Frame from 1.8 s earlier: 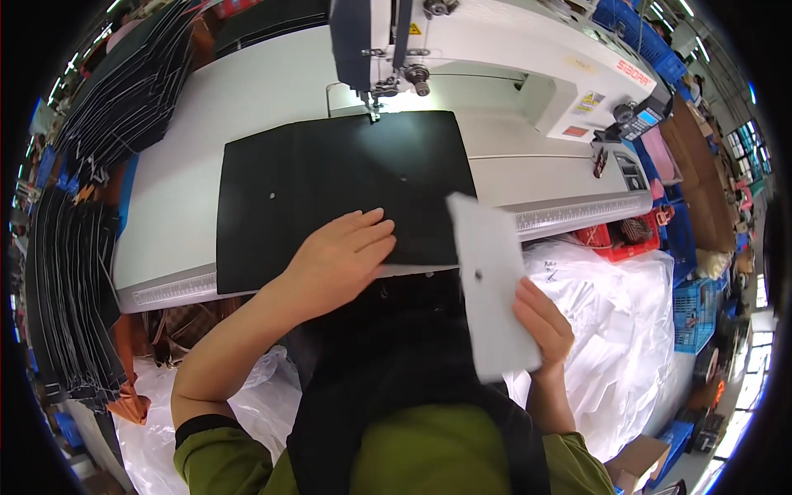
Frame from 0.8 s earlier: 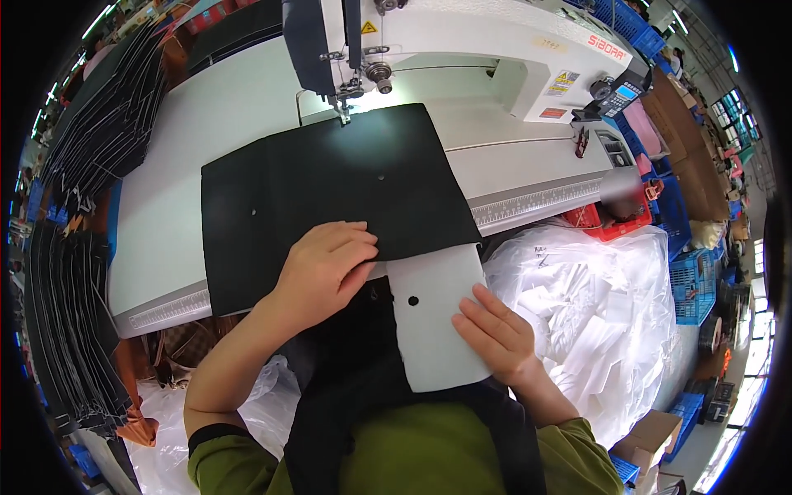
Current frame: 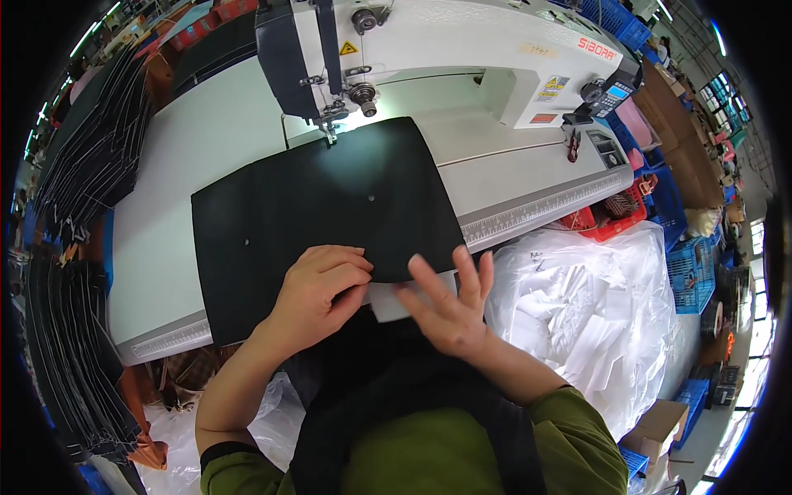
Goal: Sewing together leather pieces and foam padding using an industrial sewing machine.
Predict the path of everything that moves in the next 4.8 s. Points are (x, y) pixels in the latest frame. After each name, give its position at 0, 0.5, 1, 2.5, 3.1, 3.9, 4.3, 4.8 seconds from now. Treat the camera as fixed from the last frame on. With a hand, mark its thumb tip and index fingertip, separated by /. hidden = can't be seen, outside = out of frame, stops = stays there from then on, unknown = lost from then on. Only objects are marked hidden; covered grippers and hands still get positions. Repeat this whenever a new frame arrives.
black leather panel: (322, 223) (317, 224) (316, 221) (309, 220) (305, 203) (295, 161) (286, 144) (283, 119)
left hand: (356, 289)/(365, 283) (357, 284)/(364, 280) (362, 283)/(366, 282) (346, 201)/(347, 172) (347, 262)/(350, 230) (333, 204)/(333, 184) (326, 180)/(330, 160) (319, 151)/(319, 139)
right hand: (415, 291)/(405, 283) (428, 270)/(433, 277) (433, 260)/(442, 267) (392, 264)/(372, 253) (391, 253)/(369, 242) (374, 204)/(353, 193) (364, 183)/(350, 177) (368, 184)/(354, 176)

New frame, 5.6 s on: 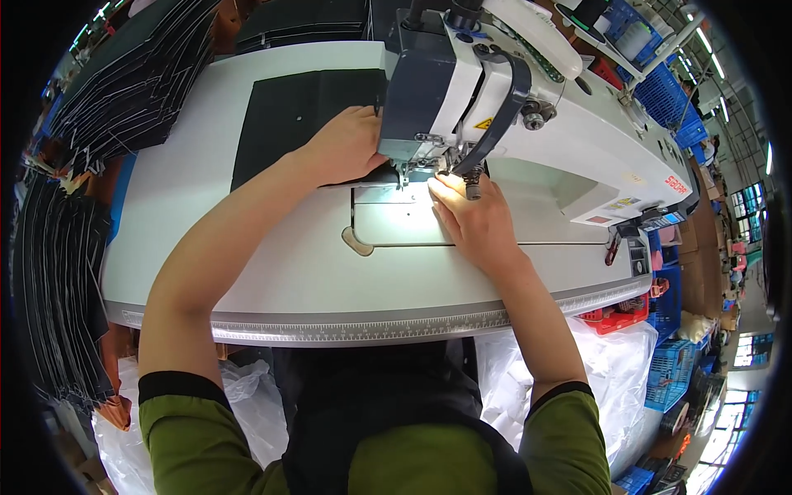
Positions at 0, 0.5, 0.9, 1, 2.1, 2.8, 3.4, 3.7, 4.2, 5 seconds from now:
black leather panel: (353, 121) (303, 256) (304, 288) (303, 288) (321, 281) (320, 249) (321, 210) (321, 185) (325, 150) (323, 108)
left hand: (386, 153)/(386, 140) (350, 224)/(338, 215) (380, 226)/(383, 212) (384, 225)/(389, 209) (385, 288)/(398, 261) (387, 284)/(402, 255) (386, 286)/(401, 258) (387, 280)/(399, 251) (376, 248)/(389, 216) (381, 186)/(382, 160)
right hand: (438, 202)/(439, 193) (392, 329)/(370, 296) (347, 368)/(330, 354) (352, 366)/(335, 351) (397, 350)/(388, 337) (407, 341)/(396, 324) (404, 333)/(401, 316) (405, 316)/(403, 299) (398, 297)/(397, 264) (400, 298)/(399, 263)

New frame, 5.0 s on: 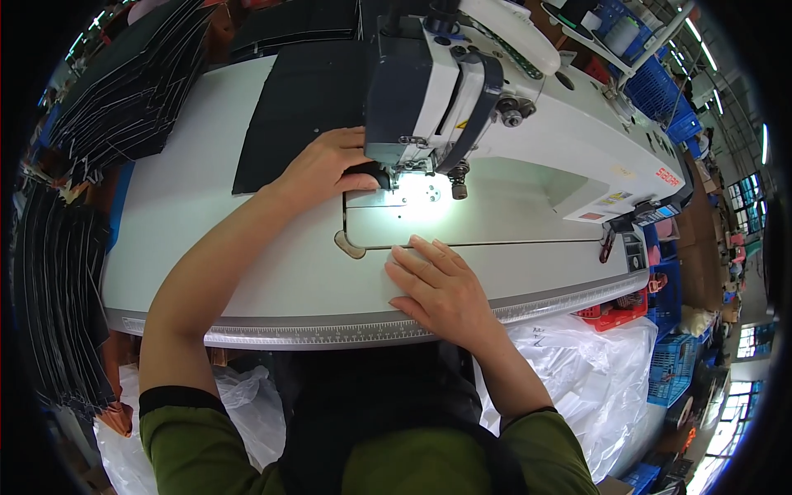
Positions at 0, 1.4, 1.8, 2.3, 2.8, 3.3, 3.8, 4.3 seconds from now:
black leather panel: (316, 114) (98, 46) (99, 64) stops
black leather panel: hidden hidden hidden hidden (198, 268) (211, 259) (223, 243) (183, 299)
long white foam sheet: hidden hidden hidden hidden hidden hidden outside (133, 382)
left hand: (374, 189)/(374, 163) (93, 76)/(85, 88) unknown
right hand: (394, 299)/(393, 264) (437, 292)/(434, 277) (437, 288)/(437, 270) (439, 280)/(434, 263) (272, 315)/(245, 304) (295, 276)/(268, 272) (317, 252)/(289, 240) (250, 387)/(222, 384)

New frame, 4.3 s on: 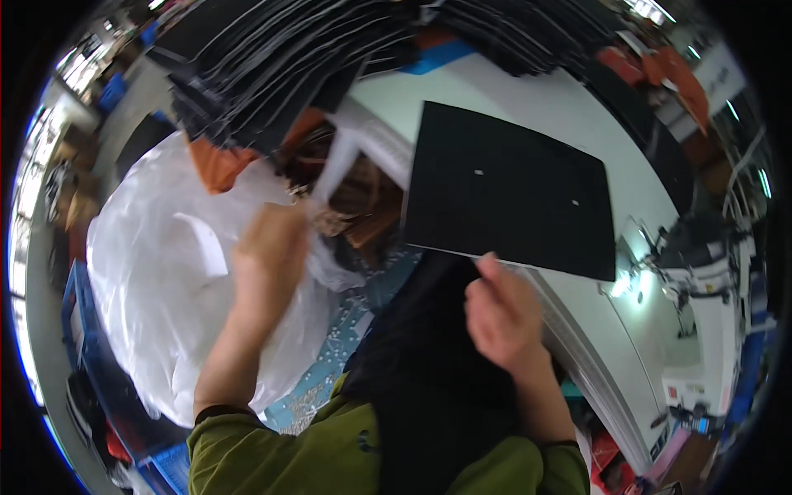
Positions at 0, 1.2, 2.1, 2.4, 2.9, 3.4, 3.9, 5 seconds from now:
black leather panel: (514, 192) (529, 185) (534, 168) (528, 182) (522, 185) (516, 184) (556, 303) (596, 338)
long white foam sheet: (334, 171) (496, 303) hidden hidden hidden hidden hidden hidden
left hand: (304, 234)/(309, 211) (458, 215)/(473, 206) (466, 209)/(487, 196) (479, 203)/(493, 193) (471, 161)/(483, 143) (467, 159)/(475, 136) (532, 285)/(560, 254) (595, 311)/(617, 286)
right hand: (465, 298)/(471, 276) (531, 302)/(529, 285) (504, 179)/(484, 146) (533, 168)/(507, 148) (562, 169)/(528, 145) (458, 227)/(459, 188) (588, 308)/(606, 285) (631, 304)/(628, 289)

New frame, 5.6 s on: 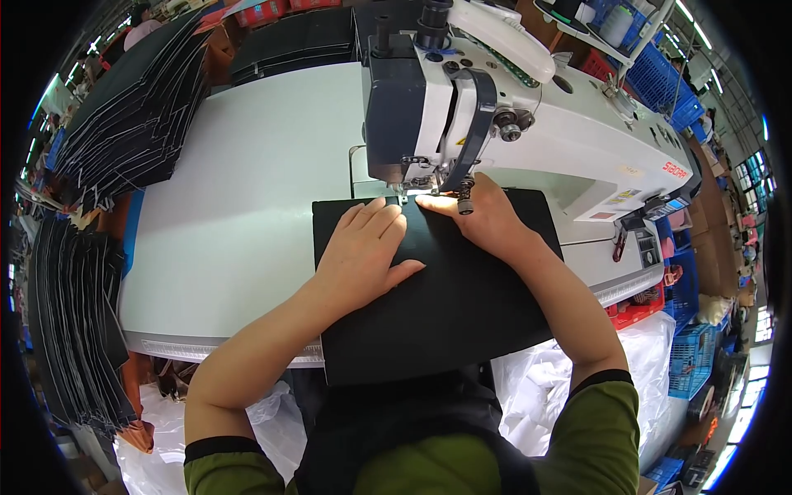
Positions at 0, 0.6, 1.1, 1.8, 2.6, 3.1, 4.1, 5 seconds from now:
black leather panel: (439, 285) (439, 286) (442, 288) (445, 273) (444, 269) (442, 239) (432, 191) (355, 140)
left hand: (415, 263)/(403, 224) (414, 265)/(401, 226) (409, 261)/(401, 225) (408, 356)/(418, 340) (387, 356)/(402, 336) (376, 321)/(396, 301) (365, 244)/(388, 226) (363, 198)/(379, 190)
right hand: (432, 208)/(446, 195) (470, 193)/(465, 183) (441, 264)/(440, 243) (424, 322)/(415, 308) (434, 339)/(421, 328) (435, 311)/(415, 295) (431, 246)/(418, 237) (432, 213)/(414, 204)

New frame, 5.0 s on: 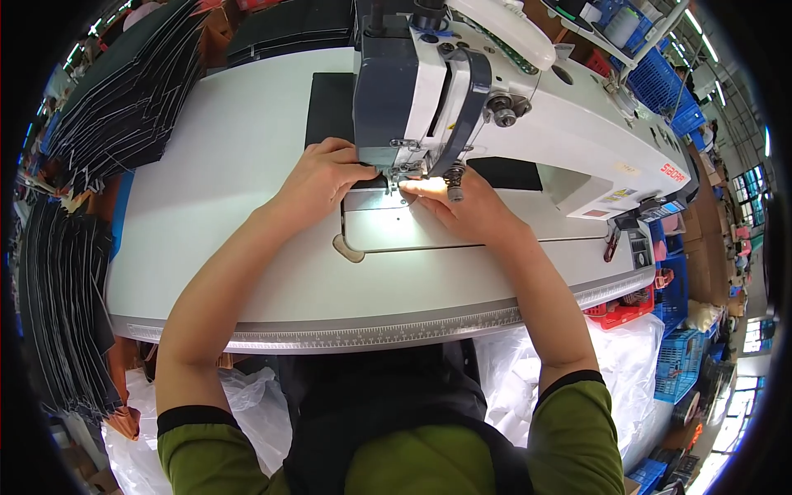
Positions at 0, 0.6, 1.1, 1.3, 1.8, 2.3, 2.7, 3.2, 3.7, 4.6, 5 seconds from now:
black leather panel: (346, 124) (386, 212) (344, 281) (349, 278) (354, 278) (355, 273) (355, 275) (351, 282) (349, 265) (354, 254) (360, 261)
left hand: (353, 183)/(369, 175) (335, 226)/(321, 221) (337, 290)/(331, 264) (377, 271)/(380, 220) (385, 270)/(384, 209) (388, 262)/(383, 204) (386, 263)/(384, 207) (370, 268)/(378, 208) (320, 263)/(345, 222) (325, 332)/(342, 316) (343, 337)/(354, 329)
right hand: (422, 200)/(404, 191) (458, 177)/(461, 169) (427, 214)/(417, 198) (426, 207)/(413, 200) (425, 198)/(420, 194) (440, 190)/(436, 183) (451, 176)/(458, 167) (414, 231)/(417, 206) (471, 365)/(487, 345) (508, 400)/(512, 399) (542, 404)/(543, 402)

